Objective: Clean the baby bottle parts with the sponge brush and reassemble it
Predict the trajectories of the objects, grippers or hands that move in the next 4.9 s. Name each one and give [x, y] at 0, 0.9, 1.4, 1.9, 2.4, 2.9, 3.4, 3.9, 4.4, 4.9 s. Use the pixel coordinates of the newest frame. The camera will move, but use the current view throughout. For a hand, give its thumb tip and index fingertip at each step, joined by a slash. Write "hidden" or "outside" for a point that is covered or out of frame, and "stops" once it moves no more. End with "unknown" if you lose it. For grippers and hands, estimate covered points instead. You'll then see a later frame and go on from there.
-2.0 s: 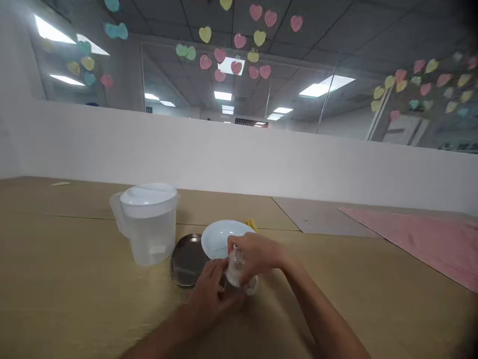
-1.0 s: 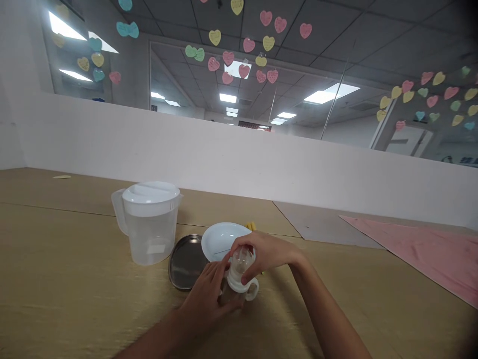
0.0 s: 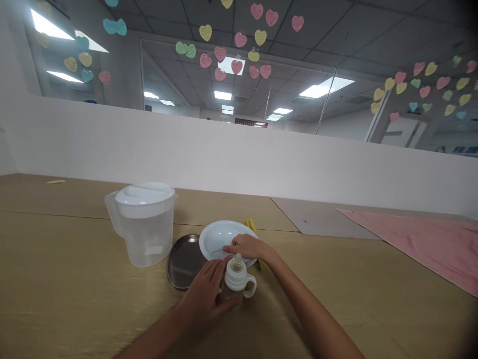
white screw collar ring: [236, 271] [232, 270] [236, 271] [241, 228] [258, 260] [265, 254] [264, 243] [266, 247] hidden hidden
silicone bottle nipple: [237, 261] [238, 261] [238, 261] [245, 219] hidden hidden hidden hidden hidden hidden
weighted bottle straw: hidden hidden hidden [234, 268] [234, 268] [235, 248] [246, 236] [245, 242] [238, 237] hidden
right hand: [223, 249]/[238, 255] [229, 277]/[229, 267] [241, 255]/[229, 240] [250, 217]/[248, 212] [240, 235]/[232, 235] [235, 237]/[237, 231] [243, 224]/[247, 221] [246, 234]/[248, 228] [232, 240]/[237, 232] [252, 227]/[248, 221]

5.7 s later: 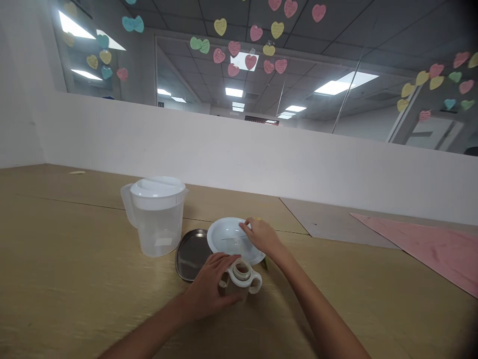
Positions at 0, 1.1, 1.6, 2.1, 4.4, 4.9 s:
white screw collar ring: hidden [208, 262] [205, 265] [204, 276] hidden [244, 252]
right hand: [241, 224]/[245, 229] [198, 267]/[199, 251] [200, 270]/[208, 258] [213, 272]/[206, 260] [235, 239]/[237, 230] [240, 242]/[241, 234]

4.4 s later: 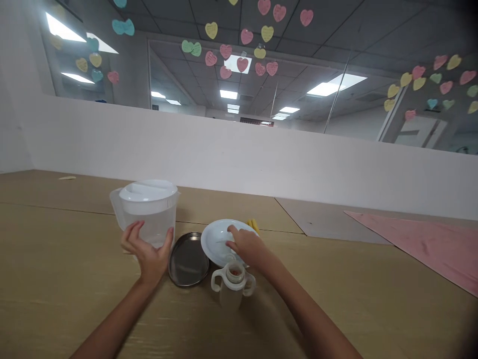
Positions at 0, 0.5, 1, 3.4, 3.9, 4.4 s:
clear lidded water pitcher: [150, 217] [151, 219] hidden [184, 220] [165, 222] [144, 223]
left hand: [172, 229]/[142, 220] [169, 223]/[123, 214] unknown
right hand: [228, 241]/[230, 232] [233, 244]/[235, 236] [278, 246]/[274, 249] [256, 262]/[259, 264] [256, 262]/[259, 265] [271, 254]/[271, 256]

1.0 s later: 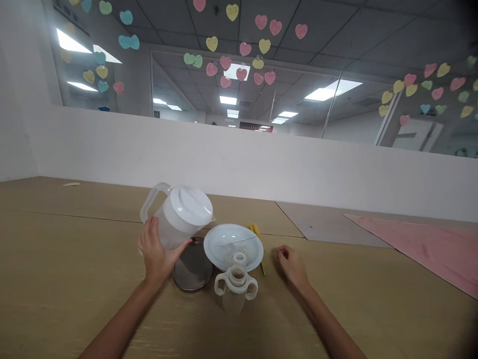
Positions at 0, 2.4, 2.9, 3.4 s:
clear lidded water pitcher: hidden [188, 225] [170, 226] [150, 228]
right hand: [278, 249]/[274, 252] [257, 265]/[260, 267] [257, 265]/[260, 268] [271, 257]/[271, 259]

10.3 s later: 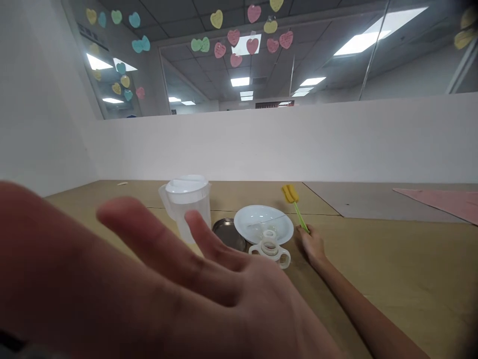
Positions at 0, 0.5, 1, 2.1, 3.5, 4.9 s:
yellow sponge brush with green handle: [293, 198] [295, 199] [292, 200] [291, 200] [290, 201] [270, 167]
right hand: [301, 227]/[299, 225] [301, 227]/[298, 226] [301, 228]/[297, 228] [301, 229]/[297, 232] [301, 229]/[298, 234] [314, 186]/[316, 196]

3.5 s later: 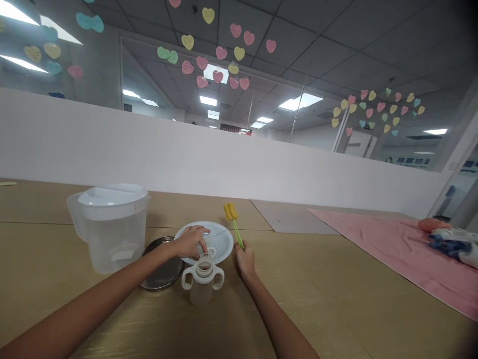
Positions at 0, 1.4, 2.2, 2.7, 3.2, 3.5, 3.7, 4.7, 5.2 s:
silicone bottle nipple: hidden hidden hidden [197, 244] [197, 244] [200, 240] [202, 237] [190, 197] hidden
weighted bottle straw: hidden [188, 206] [188, 190] [151, 242] [153, 255] [154, 254] [154, 254] [154, 254] hidden
yellow sponge brush with green handle: [232, 216] [211, 185] [203, 204] [218, 201] [223, 199] [224, 196] [229, 195] [210, 206] [220, 204]
left hand: [198, 258]/[206, 255] [198, 193]/[199, 194] [192, 187]/[193, 184] [165, 231]/[161, 235] [174, 235]/[176, 231] [202, 240]/[211, 236] [201, 240]/[205, 232] [190, 202]/[189, 193] [167, 247]/[173, 241]
right hand: [238, 244]/[236, 249] [243, 206]/[245, 214] [236, 217]/[227, 220] [248, 214]/[243, 224] [251, 213]/[244, 218] [253, 212]/[244, 213] [256, 212]/[248, 213] [241, 215]/[234, 217] [247, 214]/[240, 214]

